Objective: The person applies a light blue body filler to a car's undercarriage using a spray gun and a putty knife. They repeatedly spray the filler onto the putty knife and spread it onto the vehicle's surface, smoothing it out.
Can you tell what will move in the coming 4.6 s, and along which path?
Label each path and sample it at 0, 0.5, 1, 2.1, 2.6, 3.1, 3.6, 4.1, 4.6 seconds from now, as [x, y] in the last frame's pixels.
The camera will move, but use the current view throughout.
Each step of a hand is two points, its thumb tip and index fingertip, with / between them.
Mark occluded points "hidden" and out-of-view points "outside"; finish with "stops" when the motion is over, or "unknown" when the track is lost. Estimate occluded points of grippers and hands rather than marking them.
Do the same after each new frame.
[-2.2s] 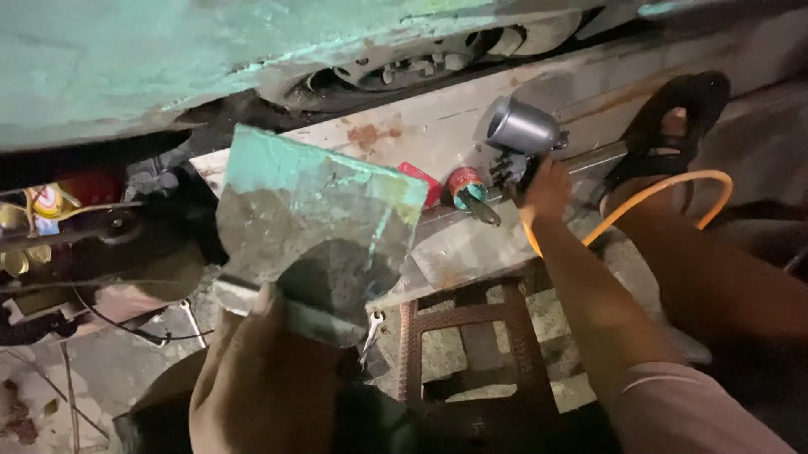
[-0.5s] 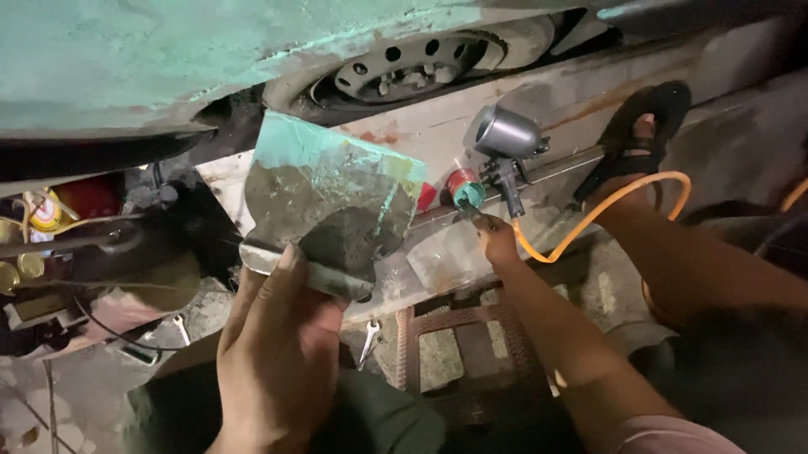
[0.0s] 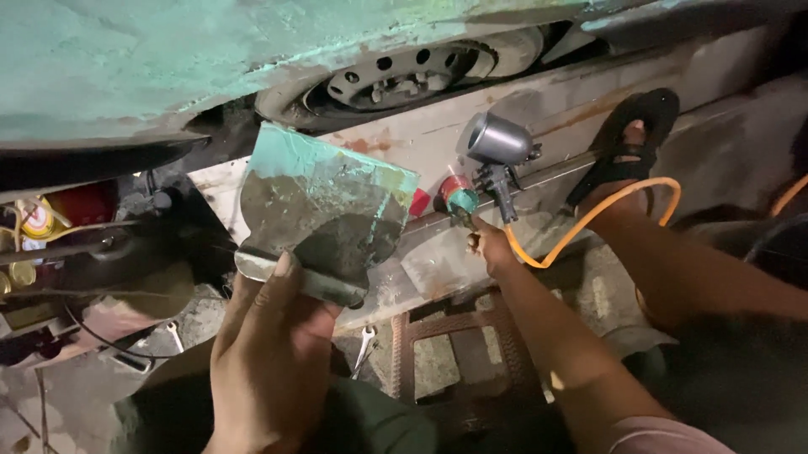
wide metal scraper: [323, 212] [328, 212] [306, 195] [463, 331] [465, 360] [415, 303] [438, 290] [470, 297] [474, 299]
narrow putty knife: [467, 221] [471, 214] [478, 212] [588, 289] [604, 295] [648, 230] [576, 280] [550, 284] [643, 259]
left hand: [333, 295]/[302, 267] [329, 293]/[301, 260] [268, 251]/[281, 228] [384, 350]/[380, 260] [408, 353]/[422, 340] [355, 350]/[369, 281] [408, 363]/[403, 283] [451, 358]/[442, 307] [443, 329]/[444, 332]
right hand: [474, 215]/[467, 227] [471, 223]/[473, 215] [481, 220]/[480, 217] [624, 361]/[602, 312] [640, 344]/[627, 320] [695, 281]/[678, 237] [611, 306]/[623, 355] [589, 314]/[602, 354] [683, 322]/[670, 269]

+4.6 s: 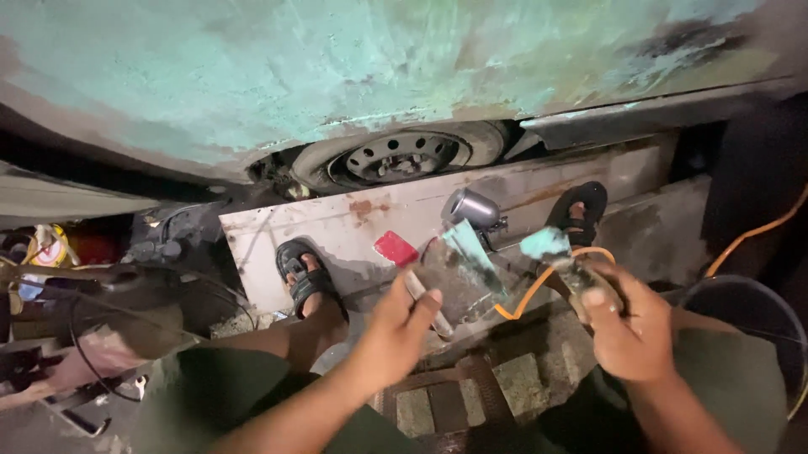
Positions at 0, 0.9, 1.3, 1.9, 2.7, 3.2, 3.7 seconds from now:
wide metal scraper: [457, 275] [429, 258] [446, 274] [463, 273] [474, 293] [456, 300] [384, 243]
narrow putty knife: [572, 272] [549, 284] [518, 289] [515, 291] [519, 291] [526, 287] [524, 253]
left hand: [436, 294]/[436, 303] [405, 292]/[405, 272] [435, 310]/[429, 281] [443, 315]/[445, 292] [448, 337]/[454, 303] [420, 297]/[431, 275] [356, 266]/[338, 244]
right hand: [590, 292]/[583, 267] [577, 297]/[568, 281] [541, 288]/[524, 301] [537, 287]/[537, 323] [540, 292]/[518, 290] [542, 301]/[540, 272] [527, 263]/[521, 252]

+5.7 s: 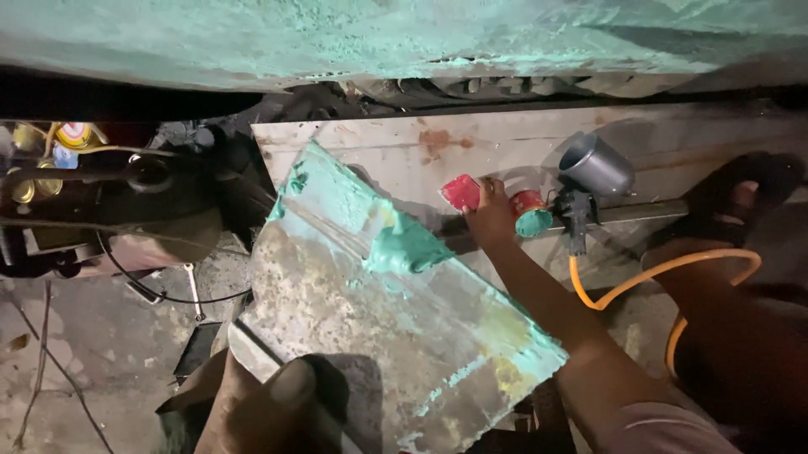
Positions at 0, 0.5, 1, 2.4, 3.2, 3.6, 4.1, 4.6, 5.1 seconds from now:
wide metal scraper: hidden hidden [397, 259] [630, 379] [642, 391] [641, 377] [591, 383] [607, 402] [661, 446]
red plastic spreader: [462, 193] [461, 196] [470, 167] [724, 387] [690, 341] [685, 336] outside outside [776, 433]
right hand: [464, 208]/[479, 180] [465, 199]/[465, 179] [474, 175]/[475, 157] [739, 417]/[757, 387] [711, 368]/[723, 349] [705, 365]/[712, 341] [805, 449]/outside outside outside

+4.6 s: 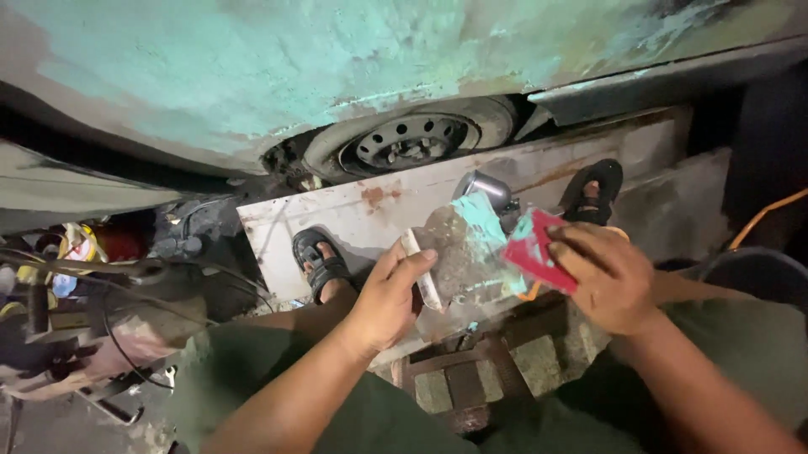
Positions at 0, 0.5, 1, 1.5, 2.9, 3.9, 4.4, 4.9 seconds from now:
wide metal scraper: [463, 252] [476, 243] [495, 240] [467, 227] [500, 239] [484, 270] [447, 230] [486, 252]
red plastic spreader: [543, 250] [538, 231] [537, 234] [537, 231] [549, 233] [573, 279] [572, 227] [536, 237]
left hand: [431, 252]/[426, 235] [461, 272]/[450, 248] [461, 276]/[484, 248] [428, 257]/[441, 231] [442, 261]/[481, 247] [450, 271]/[463, 258] [415, 251]/[422, 245] [474, 289]/[466, 260]
right hand: [558, 269]/[550, 248] [543, 234]/[554, 216] [541, 245]/[547, 222] [550, 238]/[554, 215] [554, 238]/[556, 219] [594, 323]/[576, 267] [592, 249]/[590, 226] [540, 240]/[543, 224]

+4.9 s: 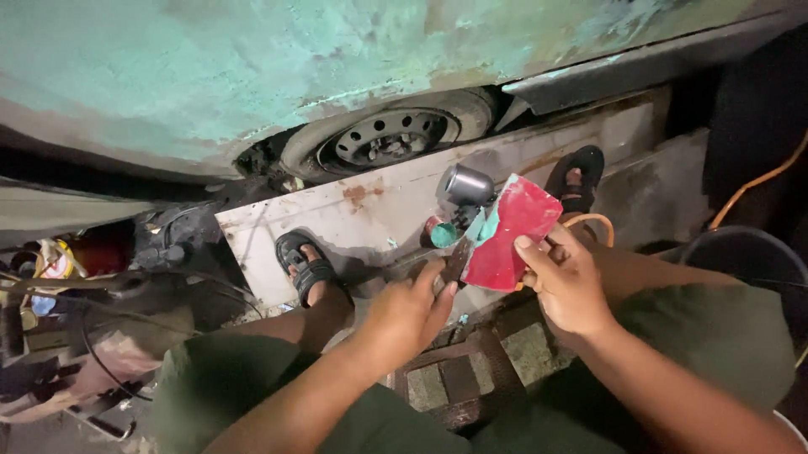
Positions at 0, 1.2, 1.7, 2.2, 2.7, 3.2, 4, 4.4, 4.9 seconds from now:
wide metal scraper: [462, 251] [452, 256] [445, 229] [468, 233] [444, 248] [440, 254] [476, 237] [465, 244] [488, 287]
red plastic spreader: [511, 233] [523, 255] [543, 219] [516, 231] [539, 235] [540, 228] [531, 229] [587, 214] [564, 231]
left hand: [452, 289]/[443, 260] [421, 267]/[427, 250] [431, 260]/[415, 239] [445, 267]/[458, 239] [429, 259]/[431, 237] [407, 260]/[410, 252] [448, 267]/[463, 238] [421, 266]/[458, 248] [456, 298]/[485, 289]
right hand: [515, 236]/[518, 220] [553, 281]/[520, 255] [551, 227]/[552, 212] [526, 237]/[528, 222] [565, 246]/[566, 239] [565, 244]/[544, 228] [534, 238]/[539, 220] [603, 228]/[597, 207] [580, 226]/[568, 193]

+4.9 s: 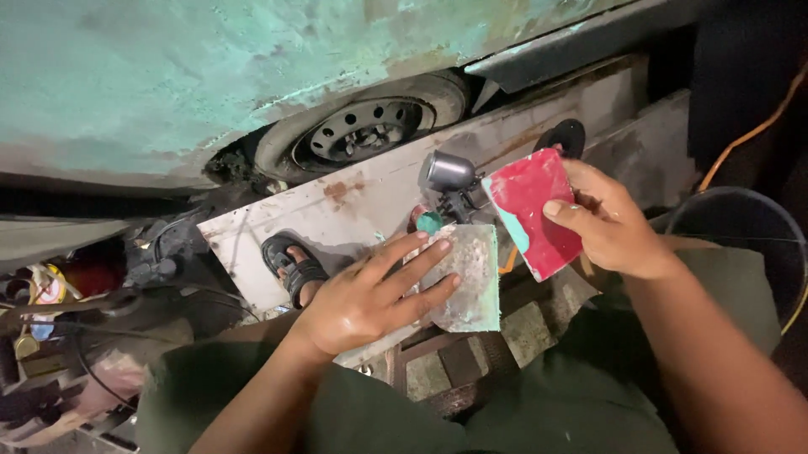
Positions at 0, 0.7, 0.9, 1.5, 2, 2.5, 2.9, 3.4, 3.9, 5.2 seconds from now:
wide metal scraper: [457, 277] [453, 280] [444, 270] [417, 222] [429, 246] [422, 235] [404, 216] [337, 182] [288, 173] [287, 178]
red plastic spreader: [535, 212] [524, 229] [513, 243] [519, 286] [516, 232] [498, 228] [519, 195] [465, 233] [426, 262] hidden
left hand: [426, 292]/[453, 280] [433, 302]/[450, 278] [414, 277]/[437, 260] [373, 239]/[396, 217] [406, 255]/[416, 257] [400, 254]/[406, 240] [376, 251]/[385, 243] [322, 205]/[326, 199] [278, 208]/[290, 200] [270, 211]/[287, 202]
right hand: [550, 206]/[537, 174] [533, 222]/[517, 204] [521, 236]/[513, 231] [530, 276]/[515, 265] [534, 244]/[512, 218] [541, 249]/[497, 235] [527, 206]/[525, 188] [474, 237]/[472, 230] [433, 260]/[433, 254] [417, 254]/[415, 259]

